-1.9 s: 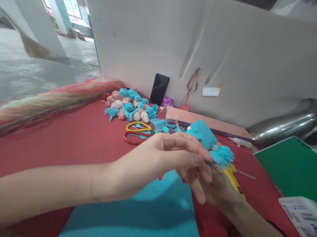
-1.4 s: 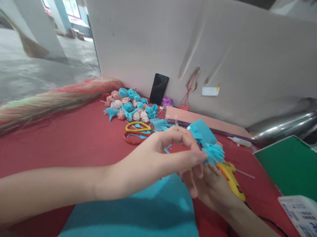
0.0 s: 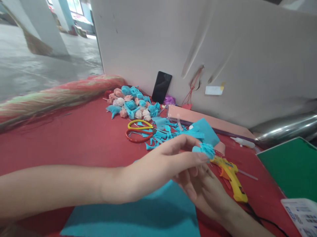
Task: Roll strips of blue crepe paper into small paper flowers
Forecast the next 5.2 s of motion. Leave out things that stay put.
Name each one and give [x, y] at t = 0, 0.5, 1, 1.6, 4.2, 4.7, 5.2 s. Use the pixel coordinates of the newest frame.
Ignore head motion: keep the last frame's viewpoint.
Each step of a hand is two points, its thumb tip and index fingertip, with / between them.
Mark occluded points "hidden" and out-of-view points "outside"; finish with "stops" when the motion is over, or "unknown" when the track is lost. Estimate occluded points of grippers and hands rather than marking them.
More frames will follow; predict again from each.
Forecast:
blue crepe paper flower: [205, 151] [207, 158] [212, 156] [218, 159] hidden [214, 172] [205, 167]
left hand: [211, 155]/[204, 156] [206, 155]/[207, 162] [198, 142]/[199, 166] [200, 148]/[202, 185] [221, 167]/[242, 182] [219, 165]/[215, 175] [217, 171]/[208, 169]
right hand: [198, 159]/[190, 174] [196, 165]/[190, 183] [205, 162]/[199, 186] [211, 163]/[198, 186] unknown

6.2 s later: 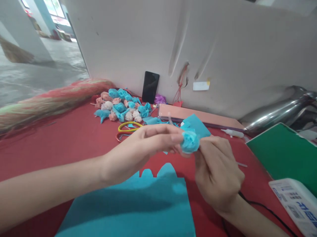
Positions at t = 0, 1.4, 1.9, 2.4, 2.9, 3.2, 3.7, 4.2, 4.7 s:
blue crepe paper flower: [190, 142] [186, 145] [190, 127] [151, 192] [151, 207] [151, 217] [152, 223] [148, 236] [145, 235]
left hand: [181, 135]/[191, 143] [183, 150]/[187, 156] [166, 149]/[174, 149] [129, 171]/[136, 171] [126, 168]/[131, 177] [128, 170]/[133, 177] [130, 171]/[134, 176] [134, 170]/[142, 168] [169, 169]/[172, 167]
right hand: [195, 146]/[184, 151] [180, 150]/[172, 158] [183, 138]/[179, 150] [161, 198]/[166, 212] unknown

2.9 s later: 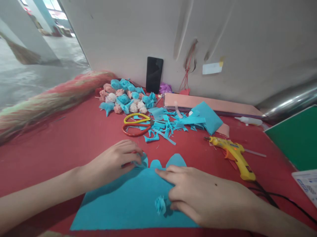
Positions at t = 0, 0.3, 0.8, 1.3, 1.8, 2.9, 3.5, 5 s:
blue crepe paper flower: [161, 196] [161, 205] [163, 211] [160, 221] [157, 220] [159, 218] [156, 195] [210, 161]
blue crepe paper petal: [142, 161] [142, 162] [142, 160] [141, 162] hidden [140, 162] [144, 152] [194, 140]
left hand: [134, 159]/[139, 167] [136, 161]/[141, 167] [138, 161]/[142, 166] [141, 160]/[150, 159] [177, 159]/[180, 157] [141, 152]/[140, 160] [145, 135]/[145, 142] [190, 146]/[212, 144]

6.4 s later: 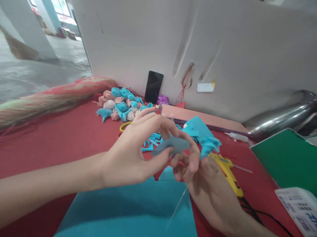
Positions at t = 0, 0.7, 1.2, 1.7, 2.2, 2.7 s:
blue crepe paper flower: [210, 145] [192, 157] [188, 165] [191, 166] [191, 168] [189, 172]
left hand: [166, 143]/[174, 141] [172, 146]/[176, 160] unknown
right hand: [200, 161]/[189, 182] [179, 172]/[168, 185] [174, 186]/[157, 209] [173, 194]/[166, 225] [177, 185]/[165, 218] [176, 187]/[162, 212]

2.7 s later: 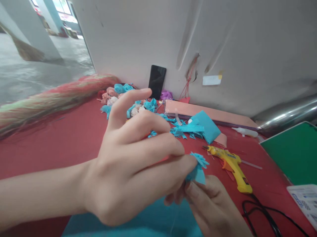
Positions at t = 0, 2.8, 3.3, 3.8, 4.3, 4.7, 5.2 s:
blue crepe paper flower: [198, 167] [197, 171] [199, 171] [202, 171] [203, 174] [212, 177] [209, 171]
left hand: [175, 144]/[184, 164] [167, 191]/[167, 206] unknown

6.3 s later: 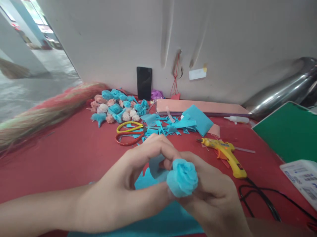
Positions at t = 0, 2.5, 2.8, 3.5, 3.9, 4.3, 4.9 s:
blue crepe paper flower: [182, 178] [175, 216] [169, 215] [172, 200] [190, 172] [200, 178] [214, 154]
blue crepe paper petal: [158, 166] hidden hidden [182, 135] [185, 125] [188, 126] [178, 131]
left hand: [187, 186]/[176, 180] [164, 194]/[169, 204] [152, 191]/[167, 169] [174, 175]/[203, 178] [170, 151]/[190, 163] [173, 158]/[193, 165] [163, 130]/[165, 142]

